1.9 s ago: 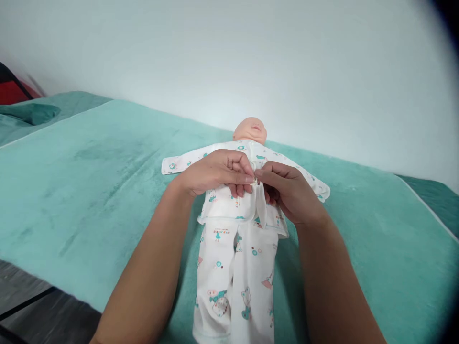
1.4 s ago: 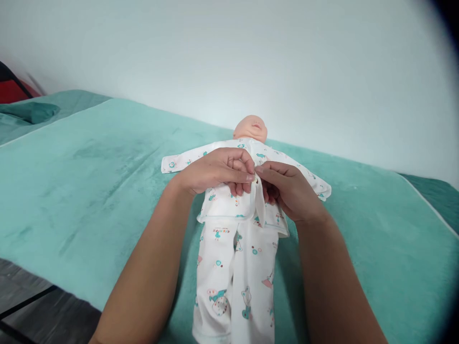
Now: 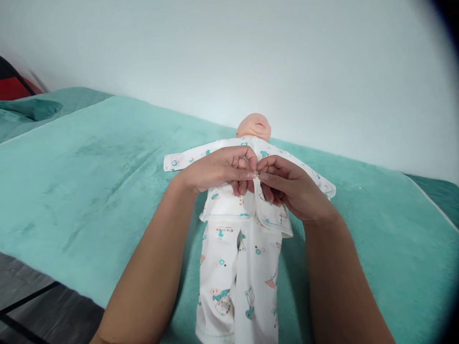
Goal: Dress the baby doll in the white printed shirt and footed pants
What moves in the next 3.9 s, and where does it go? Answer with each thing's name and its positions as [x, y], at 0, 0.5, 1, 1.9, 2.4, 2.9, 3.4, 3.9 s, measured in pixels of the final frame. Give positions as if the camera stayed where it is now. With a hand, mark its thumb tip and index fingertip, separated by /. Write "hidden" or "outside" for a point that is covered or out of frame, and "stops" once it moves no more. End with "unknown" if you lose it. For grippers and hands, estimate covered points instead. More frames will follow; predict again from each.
white printed baby shirt: [251, 183] [250, 184] [249, 184] [229, 193] [251, 179] [250, 177] [248, 187] [248, 187]
left hand: [263, 176]/[254, 173] [256, 180]/[257, 175] [254, 180]/[255, 176] [196, 228]/[200, 237] [174, 167]/[171, 151] [161, 163]/[166, 148] [169, 198]/[175, 180] outside/[211, 336]
right hand: [259, 173]/[258, 171] [259, 174]/[257, 172] [258, 173]/[256, 174] [227, 207]/[230, 216] [317, 195]/[323, 184] [336, 197]/[325, 187] [295, 240]/[297, 215] outside/[271, 334]

